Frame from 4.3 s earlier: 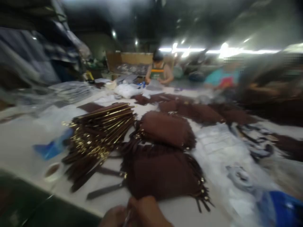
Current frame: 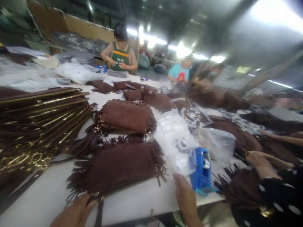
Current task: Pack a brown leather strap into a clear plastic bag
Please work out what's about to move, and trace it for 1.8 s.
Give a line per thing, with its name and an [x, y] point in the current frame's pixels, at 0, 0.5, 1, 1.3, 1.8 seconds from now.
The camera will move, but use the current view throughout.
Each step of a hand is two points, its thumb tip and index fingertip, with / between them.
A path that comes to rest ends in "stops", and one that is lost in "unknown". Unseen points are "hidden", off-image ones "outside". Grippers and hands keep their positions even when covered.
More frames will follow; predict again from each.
clear plastic bag: [176, 158] [176, 158] [176, 158] [176, 158] [179, 172]
right hand: [179, 184]/[172, 178] [189, 185]/[184, 184] [191, 189]/[185, 186] stops

